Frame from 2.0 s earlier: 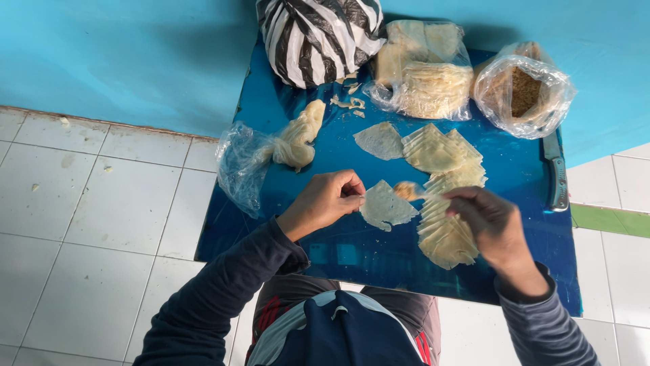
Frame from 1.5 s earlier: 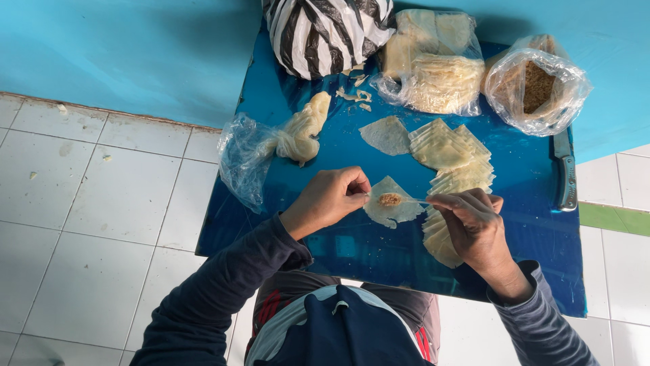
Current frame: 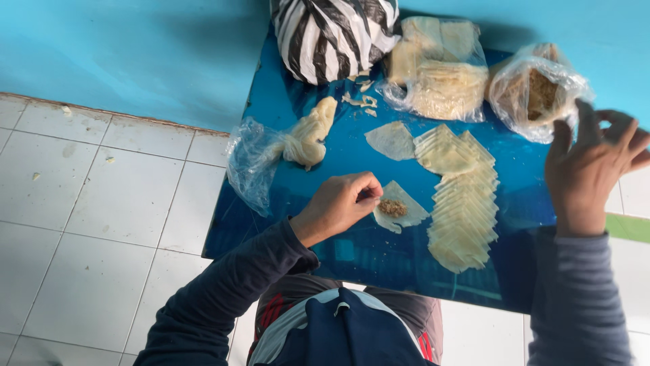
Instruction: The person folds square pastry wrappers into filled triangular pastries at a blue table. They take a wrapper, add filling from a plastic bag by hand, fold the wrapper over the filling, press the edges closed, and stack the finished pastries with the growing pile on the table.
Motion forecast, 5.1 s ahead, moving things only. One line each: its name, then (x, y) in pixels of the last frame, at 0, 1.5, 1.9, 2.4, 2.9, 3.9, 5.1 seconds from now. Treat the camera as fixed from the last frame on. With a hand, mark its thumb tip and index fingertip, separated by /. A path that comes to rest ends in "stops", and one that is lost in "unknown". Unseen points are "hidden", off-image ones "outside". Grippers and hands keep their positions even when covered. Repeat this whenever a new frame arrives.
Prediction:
thin pastry wrapper: (398, 207) (398, 208) (395, 207) (394, 207) (395, 207) (394, 196) (393, 193)
left hand: (378, 200)/(375, 193) (389, 217)/(389, 204) (390, 215)/(394, 198) (388, 217)/(394, 206) (382, 225)/(386, 217) (389, 217)/(388, 209) (388, 212)/(386, 202)
right hand: (560, 131)/(574, 115) (426, 215)/(415, 200) (406, 216)/(401, 200) (396, 215)/(400, 203) (408, 240)/(405, 218) (400, 220)/(396, 203) (396, 212)/(394, 202)

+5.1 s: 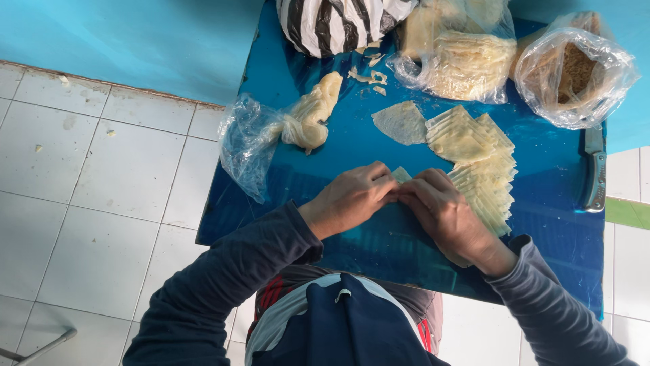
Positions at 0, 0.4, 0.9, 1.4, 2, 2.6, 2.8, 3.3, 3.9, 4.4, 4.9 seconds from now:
thin pastry wrapper: (400, 180) (400, 181) (402, 179) (403, 178) (401, 176) (399, 175) (396, 171) (398, 162) (398, 155) (427, 214) hidden
left hand: (394, 200)/(392, 190) (396, 192)/(391, 185) (397, 192)/(399, 180) (400, 189)/(396, 183) (404, 182)/(396, 173) (395, 175)/(393, 171) (391, 172)/(388, 167) (391, 165)/(396, 148) (391, 162)/(395, 148) (386, 149)/(391, 131) (387, 151)/(395, 135)
right hand: (402, 200)/(401, 190) (401, 202)/(404, 188) (404, 198)/(409, 186) (405, 194)/(409, 184) (406, 192)/(408, 182) (405, 186)/(405, 175) (400, 193)/(405, 164) (385, 187)/(405, 138) (410, 170)/(406, 152) (449, 233)/(447, 213) (387, 255)/(381, 245)

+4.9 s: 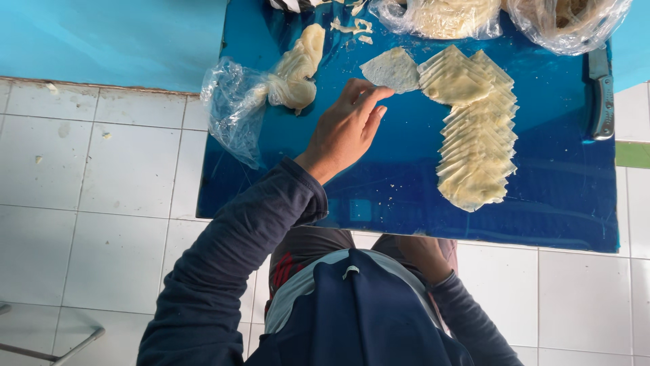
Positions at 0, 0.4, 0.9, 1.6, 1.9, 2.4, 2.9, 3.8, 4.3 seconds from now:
thin pastry wrapper: (392, 69) (392, 69) (392, 69) (387, 74) (392, 75) (392, 75) (397, 73) (396, 144) (391, 148)
left hand: (382, 110)/(388, 90) (379, 107)/(384, 93) (363, 101)/(362, 88) (366, 102)/(365, 85) (373, 113)/(374, 97) (369, 94)/(361, 71) (386, 51)/(376, 52) (370, 138)/(364, 138) (366, 142)/(359, 137)
right hand: (394, 220)/(388, 211) (432, 280)/(415, 259) (409, 109)/(408, 88) (394, 88)/(393, 74) (444, 128)/(442, 112) (442, 118)/(446, 97) (431, 98)/(433, 83) (554, 32)/(575, 28) (580, 23)/(579, 25)

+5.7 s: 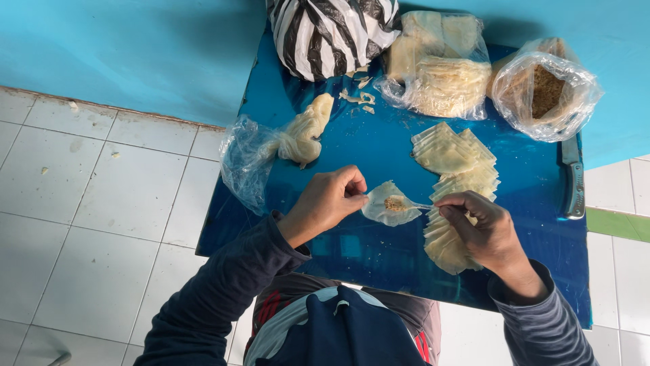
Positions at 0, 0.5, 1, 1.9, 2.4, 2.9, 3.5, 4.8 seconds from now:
small clear plastic spoon: (411, 205) (406, 207) (410, 210) (568, 110) hidden hidden hidden hidden
left hand: (368, 198)/(360, 191) (369, 198)/(362, 189) (370, 199)/(365, 189) (375, 197)/(366, 189) (375, 200)/(371, 185) (385, 199)/(383, 188) (390, 215)/(388, 206) (383, 221)/(385, 210)
right hand: (444, 212)/(440, 203) (437, 216)/(431, 206) (443, 219)/(430, 210) (599, 144)/(596, 135) (420, 222)/(416, 201) (417, 218)/(416, 208) (416, 221)/(411, 212) (401, 228)/(393, 208)

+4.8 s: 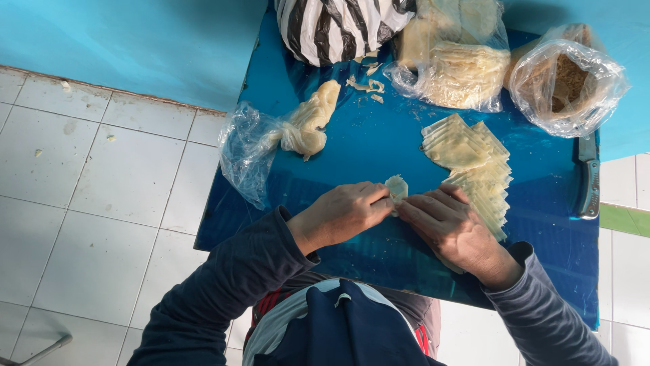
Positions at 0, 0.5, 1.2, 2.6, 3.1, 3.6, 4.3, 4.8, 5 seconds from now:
thin pastry wrapper: (396, 192) (397, 187) (397, 185) (394, 180) (390, 172) (393, 164) (412, 176) hidden hidden
left hand: (387, 215)/(390, 204) (392, 208)/(391, 200) (394, 192)/(388, 183) (390, 188)/(387, 180) (381, 178)/(384, 164) (381, 165)/(383, 145) (376, 156)/(378, 140) (378, 156)/(381, 143) (372, 160)/(376, 148)
right hand: (406, 223)/(398, 203) (405, 203)/(404, 193) (402, 203)/(399, 188) (397, 189)/(399, 179) (385, 193)/(397, 159) (408, 188)/(399, 159) (421, 187)/(424, 169) (372, 265)/(367, 256) (379, 264)/(374, 258)

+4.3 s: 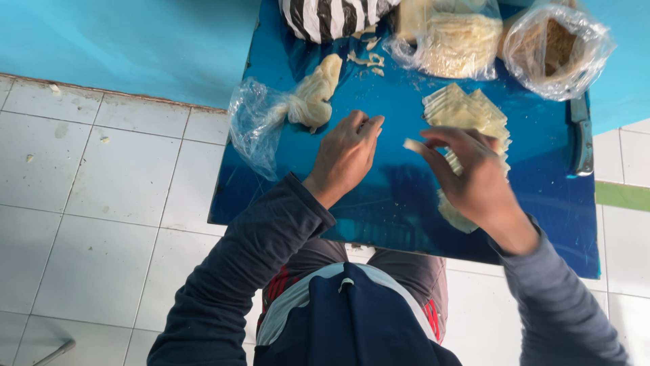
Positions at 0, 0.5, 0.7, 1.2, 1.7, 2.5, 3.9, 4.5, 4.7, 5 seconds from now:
fanned stack of pastry wrappers: (471, 132) (471, 132) (471, 132) (471, 132) (471, 132) (468, 161) (461, 139) stops
thin pastry wrapper: hidden hidden hidden hidden hidden hidden hidden (446, 122) (451, 117) (492, 107)
left hand: (378, 132)/(379, 117) (380, 132)/(383, 119) (374, 136)/(378, 124) (386, 153)/(387, 144) (381, 158)/(382, 150) (387, 166)/(386, 156) (395, 166)/(389, 160) (392, 167)/(388, 160) (392, 167)/(388, 159) (393, 165)/(392, 154)
right hand: (424, 157)/(426, 138) (377, 245)/(371, 237) (383, 244)/(378, 239) (496, 198)/(492, 183) (483, 179)/(482, 164) (466, 206)/(489, 181) (475, 134)/(488, 115) (447, 135)/(449, 132) (469, 120)/(468, 121) (514, 98)/(510, 97)

